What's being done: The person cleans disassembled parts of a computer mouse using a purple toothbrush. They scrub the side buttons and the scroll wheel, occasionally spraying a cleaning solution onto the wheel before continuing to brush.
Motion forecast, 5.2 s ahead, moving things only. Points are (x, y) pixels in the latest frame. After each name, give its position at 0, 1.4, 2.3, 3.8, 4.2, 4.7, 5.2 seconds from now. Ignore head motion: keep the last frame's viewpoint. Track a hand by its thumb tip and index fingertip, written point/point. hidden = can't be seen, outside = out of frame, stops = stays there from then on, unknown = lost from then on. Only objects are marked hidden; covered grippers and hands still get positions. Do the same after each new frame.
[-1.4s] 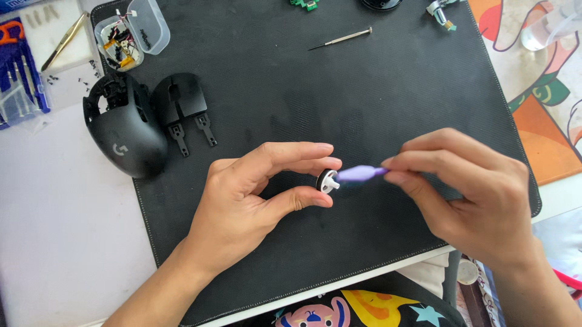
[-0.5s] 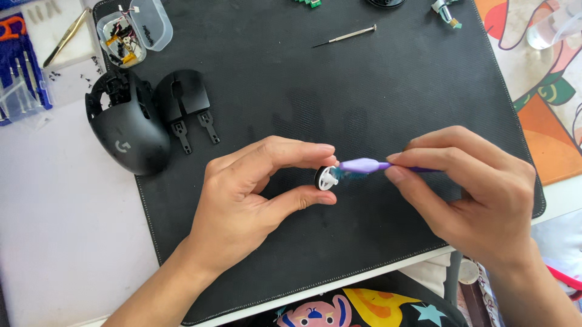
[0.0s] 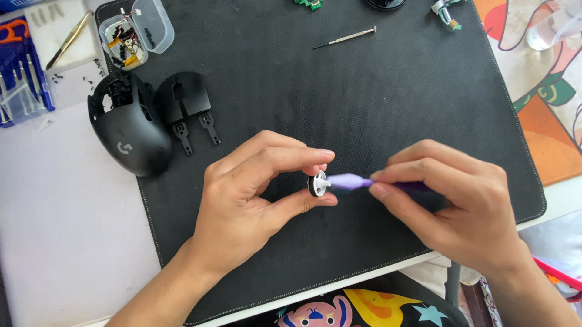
purple toothbrush: (406, 185) (409, 182) (407, 188) (412, 192) (436, 182) (431, 182) (408, 193)
white and black scroll wheel: (317, 183) (329, 184) (337, 193) (320, 168) (319, 170) (324, 181) (323, 181)
left hand: (337, 199)/(329, 158) (330, 207)/(335, 170) (334, 204)/(348, 173) (318, 184)/(325, 151) (321, 192)/(321, 157) (328, 212)/(318, 171) (330, 211)/(320, 170)
right hand: (371, 186)/(380, 184) (384, 181)/(391, 181) (376, 182)/(385, 184) (384, 180)/(388, 186) (408, 171)/(414, 176) (399, 173)/(407, 177) (379, 188)/(383, 189)

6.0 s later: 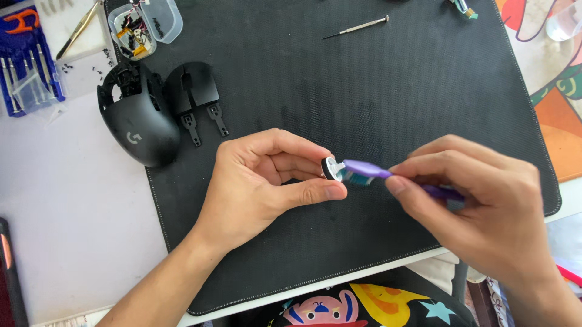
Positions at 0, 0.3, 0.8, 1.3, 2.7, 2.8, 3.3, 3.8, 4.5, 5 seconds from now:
purple toothbrush: (421, 186) (426, 180) (412, 189) (386, 205) (371, 211) (377, 218) (375, 215) (372, 208) (362, 188) (370, 213)
white and black scroll wheel: (332, 169) (332, 170) (332, 171) (329, 164) (319, 154) (318, 154) (317, 153) (315, 148) (313, 135) (323, 159)
left hand: (338, 199)/(328, 161) (339, 198)/(329, 161) (341, 199)/(327, 164) (338, 185)/(322, 158) (328, 166)/(318, 154) (325, 167)/(320, 152) (324, 165)/(317, 157) (318, 157)/(318, 141) (311, 141)/(310, 128) (326, 167)/(324, 157)
right hand: (389, 179)/(397, 184) (396, 169)/(405, 178) (382, 180)/(387, 183) (365, 186)/(383, 206) (350, 185)/(369, 201) (357, 194)/(372, 214) (354, 195)/(370, 216) (350, 181)/(364, 198) (340, 159)/(352, 179) (354, 189)/(362, 203)

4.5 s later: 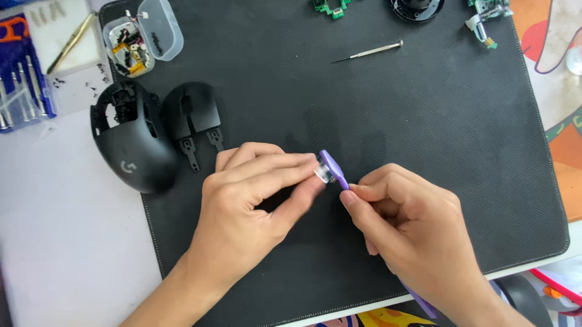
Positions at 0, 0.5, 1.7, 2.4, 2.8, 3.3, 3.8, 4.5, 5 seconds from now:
purple toothbrush: (371, 230) (378, 255) (370, 245) (370, 246) (370, 253) (361, 234) (351, 220) (370, 254) (359, 257)
white and black scroll wheel: (322, 172) (331, 197) (329, 189) (324, 177) (325, 176) (321, 172) (319, 170) (320, 172) (315, 172)
left hand: (319, 178)/(319, 165) (333, 204)/(332, 196) (339, 203)/(332, 174) (325, 183)/(324, 168) (328, 188)/(329, 165) (321, 180)/(327, 154) (313, 177)/(320, 144) (316, 181)/(318, 148) (315, 180)/(317, 156)
right hand: (348, 197)/(361, 219) (361, 228)/(370, 243) (350, 208)/(362, 230) (348, 206)/(363, 227) (353, 214)/(365, 235) (342, 195)/(354, 215) (335, 183)/(346, 203) (352, 214)/(364, 233) (341, 211)/(354, 235)

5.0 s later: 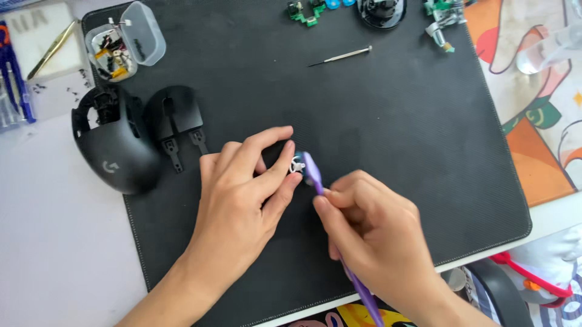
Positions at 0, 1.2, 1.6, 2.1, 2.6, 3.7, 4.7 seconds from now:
purple toothbrush: (340, 243) (370, 257) (372, 264) (329, 246) (347, 269) (365, 267) (343, 241)
white and black scroll wheel: (296, 165) (295, 182) (294, 191) (296, 193) (294, 190) (300, 183) (304, 176)
left hand: (296, 173)/(298, 150) (319, 226)/(312, 164) (298, 206)/(298, 187) (297, 204)/(295, 199) (299, 207)/(290, 202) (301, 200)/(303, 182) (308, 192)/(278, 162)
right hand: (322, 201)/(335, 222) (348, 224)/(355, 233) (351, 230)/(358, 238) (310, 209)/(318, 222) (326, 230)/(342, 247) (347, 229)/(360, 239) (323, 198)/(333, 212)

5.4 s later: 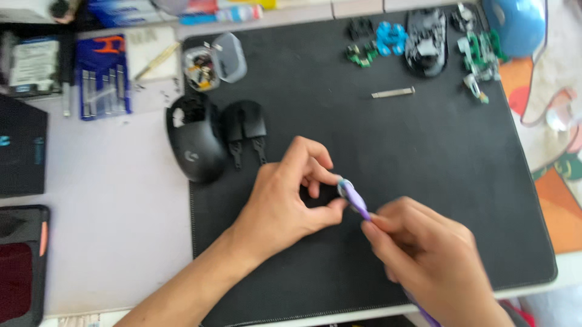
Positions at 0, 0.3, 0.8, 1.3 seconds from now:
purple toothbrush: (387, 254) (427, 214) (397, 214) (389, 222)
white and black scroll wheel: (345, 189) (343, 191) (330, 169) (281, 90)
left hand: (341, 205)/(326, 170) (342, 209)/(336, 174) (327, 182)/(322, 168) (342, 209)/(310, 209)
right hand: (370, 229)/(380, 243) (411, 189)/(415, 191) (359, 187)/(357, 179) (289, 98)/(296, 99)

